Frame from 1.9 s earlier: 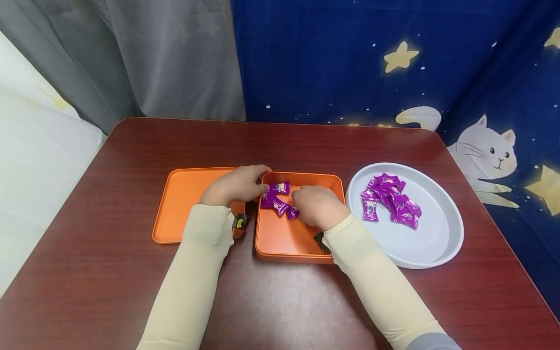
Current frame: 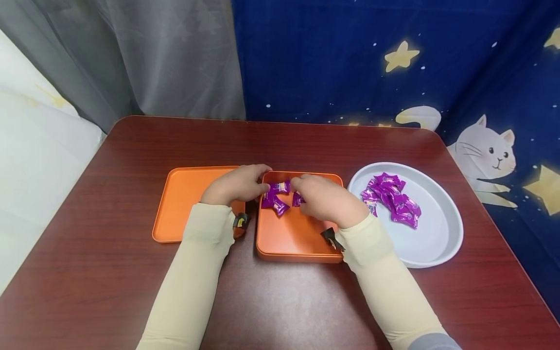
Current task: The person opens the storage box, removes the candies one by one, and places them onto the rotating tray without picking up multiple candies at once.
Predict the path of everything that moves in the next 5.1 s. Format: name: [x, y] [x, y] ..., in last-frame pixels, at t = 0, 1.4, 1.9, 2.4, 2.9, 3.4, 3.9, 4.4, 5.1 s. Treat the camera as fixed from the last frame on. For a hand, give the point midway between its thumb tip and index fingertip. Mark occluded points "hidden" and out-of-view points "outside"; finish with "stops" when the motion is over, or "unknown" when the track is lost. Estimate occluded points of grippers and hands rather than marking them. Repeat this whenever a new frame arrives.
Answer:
purple wrapped candy: [298, 199] [349, 183] [376, 181] [399, 180] stops
right hand: [291, 203] [339, 186] [368, 185] [392, 188] [397, 190] [395, 191] [396, 188] [386, 183] [369, 180]

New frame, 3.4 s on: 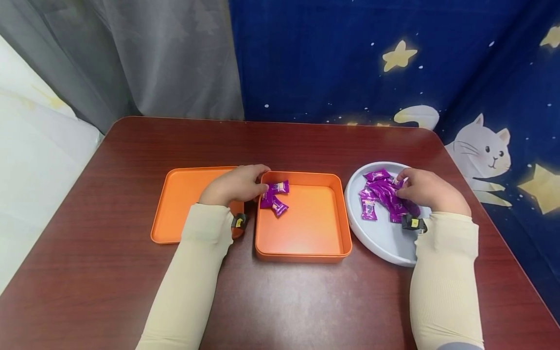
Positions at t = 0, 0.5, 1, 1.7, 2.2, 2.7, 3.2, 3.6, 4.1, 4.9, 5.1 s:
right hand: [393, 191] [394, 188] [383, 182] [367, 180] [364, 180] [347, 176] [305, 182] [289, 187] [274, 201] [277, 210] [278, 209]

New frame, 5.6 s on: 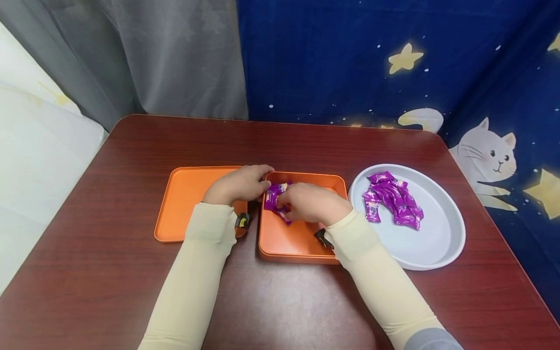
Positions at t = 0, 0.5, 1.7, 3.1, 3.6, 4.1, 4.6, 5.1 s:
purple wrapped candy: [285, 215] [283, 219] [281, 217] [310, 191] [326, 183] [349, 179] [372, 181] [391, 183]
right hand: [276, 217] [286, 217] [279, 219] [306, 195] [320, 187] [343, 182] [365, 184] [387, 187]

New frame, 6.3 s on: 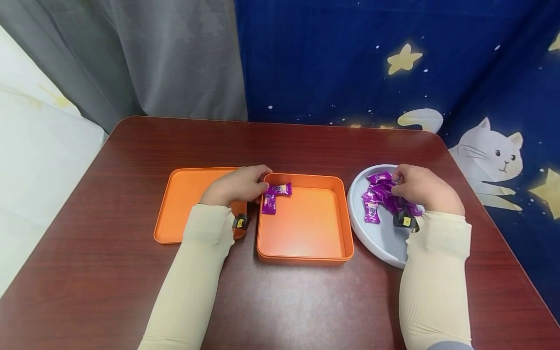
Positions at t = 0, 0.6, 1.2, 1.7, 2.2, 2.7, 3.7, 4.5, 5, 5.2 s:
purple wrapped candy: [282, 190] [282, 190] [282, 190] [282, 190] [278, 190] [288, 201] [300, 201] [307, 198] [310, 197] [311, 196]
right hand: [390, 188] [364, 183] [317, 185] [283, 194] [274, 197] [282, 205] [291, 203] [299, 203] [302, 201] [303, 200]

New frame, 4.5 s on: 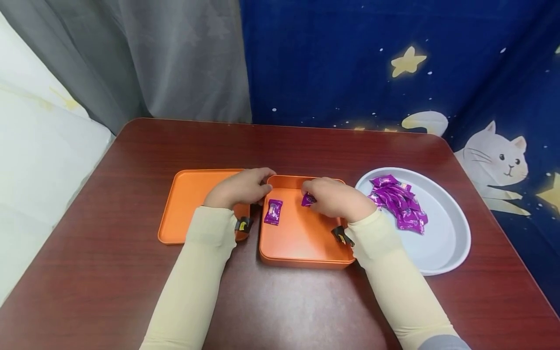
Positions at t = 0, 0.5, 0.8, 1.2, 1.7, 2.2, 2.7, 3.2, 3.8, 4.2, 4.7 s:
purple wrapped candy: [309, 199] [312, 198] [313, 198] [313, 198] [324, 190] [347, 181] [375, 174] [386, 178] [390, 182] stops
right hand: [301, 204] [304, 202] [305, 201] [306, 201] [317, 193] [339, 183] [366, 177] [380, 179] [385, 186] [387, 187] [389, 183]

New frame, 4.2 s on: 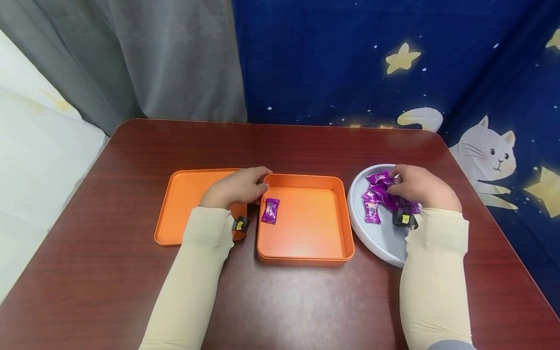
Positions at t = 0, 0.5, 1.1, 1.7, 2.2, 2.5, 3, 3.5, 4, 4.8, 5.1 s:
purple wrapped candy: [270, 211] [270, 211] [270, 211] [270, 211] [270, 211] [270, 211] [270, 212] [273, 213] [284, 214] stops
right hand: [385, 185] [387, 181] [369, 177] [337, 177] [295, 189] [281, 201] [272, 210] [272, 212] [282, 212] stops

